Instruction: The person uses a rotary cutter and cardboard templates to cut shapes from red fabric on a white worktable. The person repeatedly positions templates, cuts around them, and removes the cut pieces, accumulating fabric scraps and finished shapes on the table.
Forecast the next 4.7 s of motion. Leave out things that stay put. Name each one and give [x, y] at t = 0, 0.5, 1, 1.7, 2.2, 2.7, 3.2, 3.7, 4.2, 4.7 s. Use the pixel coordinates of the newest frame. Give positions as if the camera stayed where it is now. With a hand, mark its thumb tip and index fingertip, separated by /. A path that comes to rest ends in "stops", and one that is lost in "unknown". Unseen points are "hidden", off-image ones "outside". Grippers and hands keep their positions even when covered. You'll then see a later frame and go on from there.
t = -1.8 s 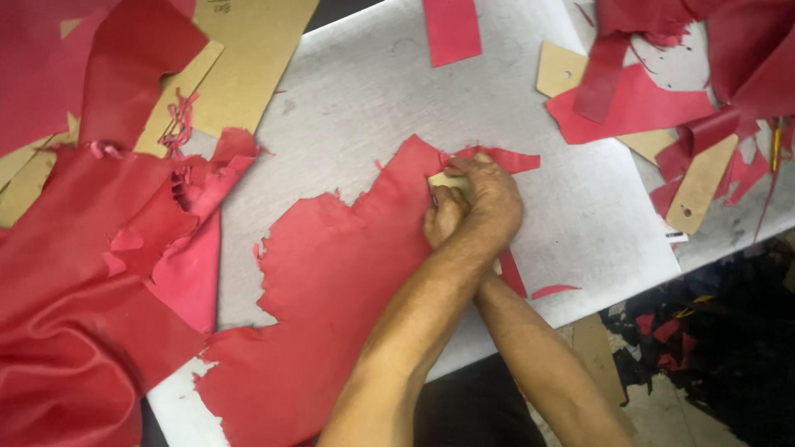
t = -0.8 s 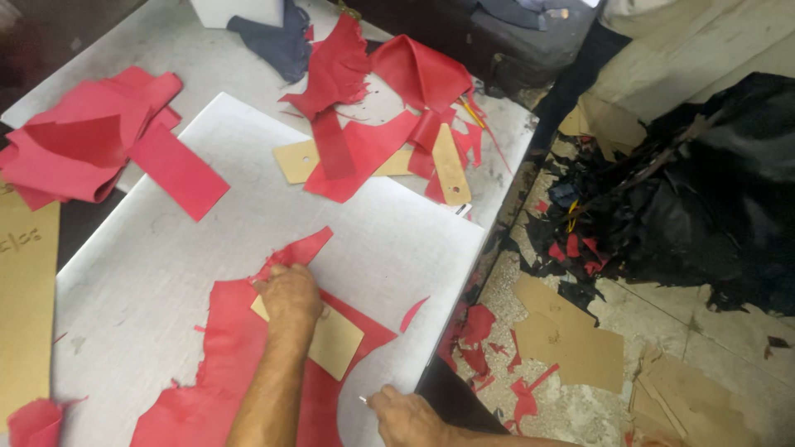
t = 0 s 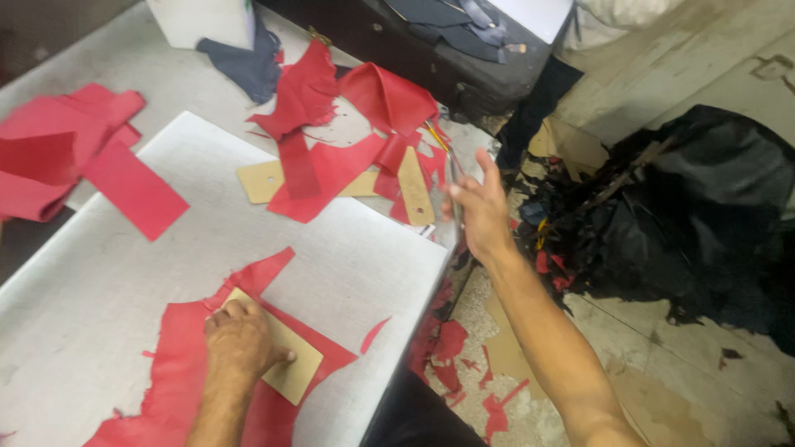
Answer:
metal cutting knife: [456, 199] [354, 336] [354, 324] [362, 229] [351, 347] [348, 346] [298, 322] [247, 298] [271, 204] [183, 228]
small rectangular cardboard template: [281, 351] [281, 351] [281, 351] [281, 351] [281, 351] [281, 351] [281, 351] outside [41, 381] [41, 381]
red leather rectangle: hidden hidden hidden hidden hidden hidden hidden [273, 336] [257, 247] [260, 229]
thin red leather scrap strip: hidden hidden hidden hidden [266, 277] [266, 277] [339, 322] [348, 342] stops
left hand: [291, 355]/[248, 309] [288, 367]/[243, 319] [287, 370]/[243, 321] [282, 376]/[236, 318] [289, 384]/[250, 317] [279, 335]/[266, 295] [310, 355]/[262, 304] outside/[142, 444] [260, 352]/[210, 343] [232, 373]/[179, 374]
right hand: [447, 194]/[464, 159] [357, 343]/[345, 331] [365, 333]/[351, 321] [369, 239]/[358, 217] [369, 339]/[348, 346] [349, 361]/[325, 375] [416, 317]/[405, 324] [254, 308]/[253, 288] [268, 211]/[273, 204] [181, 228]/[169, 227]

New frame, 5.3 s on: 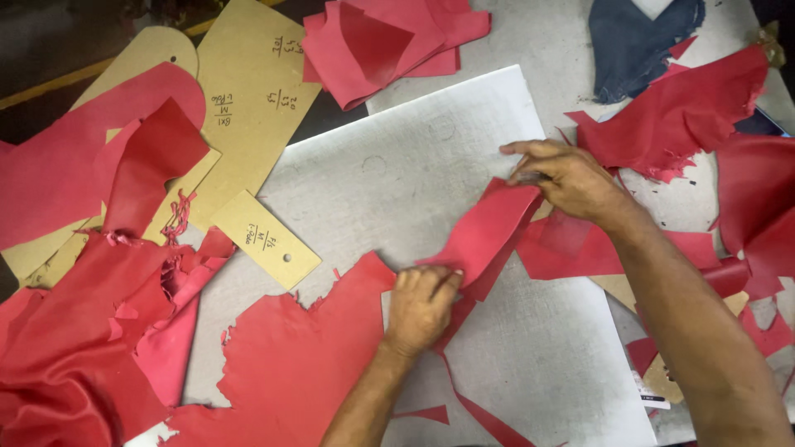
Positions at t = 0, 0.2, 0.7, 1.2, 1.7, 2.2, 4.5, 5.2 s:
metal cutting knife: [534, 178] [585, 194] [667, 405] [577, 409] [584, 402] [577, 408] hidden [530, 362]
red leather rectangle: [484, 233] [485, 240] [495, 238] [491, 236] [491, 236] [491, 236] outside [365, 26]
red leather rectangle: [499, 258] [503, 188] hidden hidden hidden hidden hidden hidden
left hand: [454, 289]/[456, 271] [481, 314]/[470, 281] [470, 302]/[468, 266] [377, 297]/[440, 268] [371, 303]/[433, 266] [358, 275]/[425, 263] outside [328, 149]/[314, 106]
right hand: [533, 178]/[514, 175] [568, 199]/[551, 181] [649, 374]/[632, 367] [629, 392]/[591, 361] [641, 399]/[589, 355] [642, 401]/[582, 355] unknown

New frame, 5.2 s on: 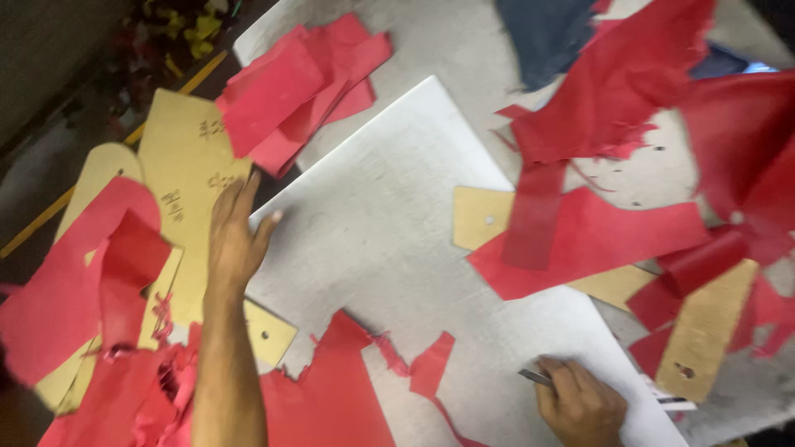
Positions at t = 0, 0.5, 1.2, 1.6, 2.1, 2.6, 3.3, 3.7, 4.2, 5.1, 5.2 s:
metal cutting knife: [539, 379] [533, 349] outside [537, 393] [556, 308] [579, 211] [403, 318] [469, 276] hidden hidden hidden
small rectangular cardboard template: [265, 333] [241, 323] outside outside hidden hidden hidden hidden hidden hidden hidden
flat ragged red leather piece: [325, 397] [325, 397] [325, 397] [325, 397] [325, 397] [325, 397] [325, 397] [325, 397] [325, 397] outside outside
thin red leather scrap strip: [431, 368] [431, 368] [431, 368] [431, 368] [431, 368] [452, 293] [459, 312] [461, 311] outside hidden hidden
left hand: [275, 217]/[248, 182] [289, 313]/[239, 305] outside/[433, 417] outside [359, 383]/[359, 371] [379, 305]/[365, 289] [383, 303]/[362, 286] [383, 303]/[367, 293] [397, 307]/[369, 288] outside outside
right hand: [543, 369]/[546, 360] [541, 351]/[543, 344] outside/[515, 434] outside outside [576, 242]/[589, 227] [405, 331]/[404, 314] [489, 301]/[475, 287] outside [398, 355]/[379, 332] [358, 351]/[333, 325]

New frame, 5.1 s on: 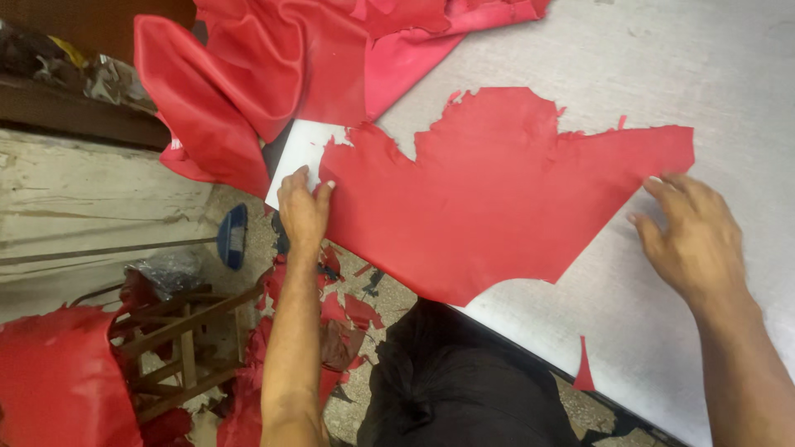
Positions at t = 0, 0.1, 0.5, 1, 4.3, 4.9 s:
flat ragged red leather piece: [484, 199] [478, 199] [455, 208] [602, 213] [588, 197] [539, 219]
left hand: [334, 183]/[311, 165] [336, 185]/[315, 172] [309, 192]/[306, 194] [540, 44]/outside unknown
right hand: [639, 219]/[657, 187] [599, 178]/[617, 136] [571, 194]/[585, 192] [746, 352]/[755, 321] [725, 339]/[771, 344] [715, 342]/[729, 352]

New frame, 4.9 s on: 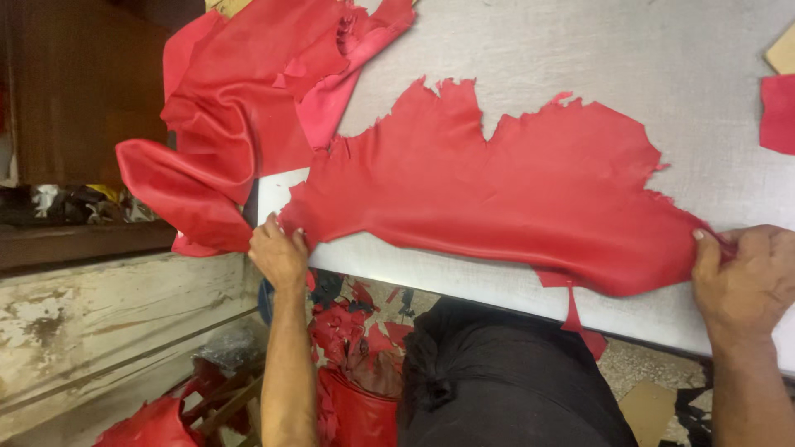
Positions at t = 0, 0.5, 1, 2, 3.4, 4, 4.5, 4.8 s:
flat ragged red leather piece: [497, 192] [497, 199] [454, 199] [498, 191] [496, 210] stops
large crumpled red leather hide: [242, 118] [242, 118] [242, 118] [242, 118] [197, 136] [202, 137] stops
left hand: [300, 229]/[269, 211] [435, 258]/[435, 227] [581, 254]/[573, 189] [644, 251]/[668, 202] [225, 155]/[189, 137] unknown
right hand: [706, 249]/[724, 254] [719, 227]/[738, 231] [736, 220]/[755, 217] [778, 189]/outside [578, 161]/[604, 153] [548, 161]/[579, 142] [549, 161]/[580, 144] [559, 160]/[585, 145]

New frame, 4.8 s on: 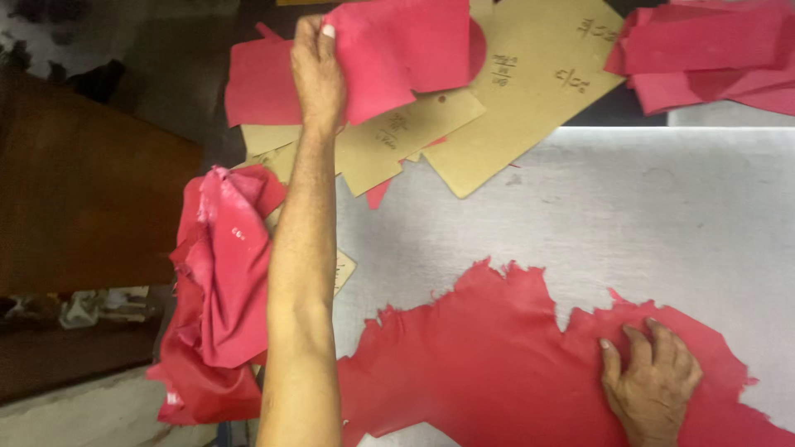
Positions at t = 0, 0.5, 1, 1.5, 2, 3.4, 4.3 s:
flat ragged red leather piece: [522, 372] [522, 372] [522, 372] [522, 372] [522, 372] [536, 367] [541, 369]
notched red leather panel: [397, 52] [401, 120] [412, 110] [422, 107] [404, 76] hidden hidden
notched cardboard template: [404, 134] [404, 134] [404, 134] [452, 119] [432, 96] hidden hidden
left hand: [324, 19]/[333, 25] [352, 159]/[316, 136] [358, 140]/[314, 129] [391, 149]/[359, 120] [360, 86]/[364, 84] [395, 425]/[394, 395] outside/[670, 425]
right hand: [605, 340]/[631, 329] [613, 345]/[639, 338] [612, 341]/[639, 335] [611, 347]/[636, 336] [612, 344]/[638, 338] outside outside

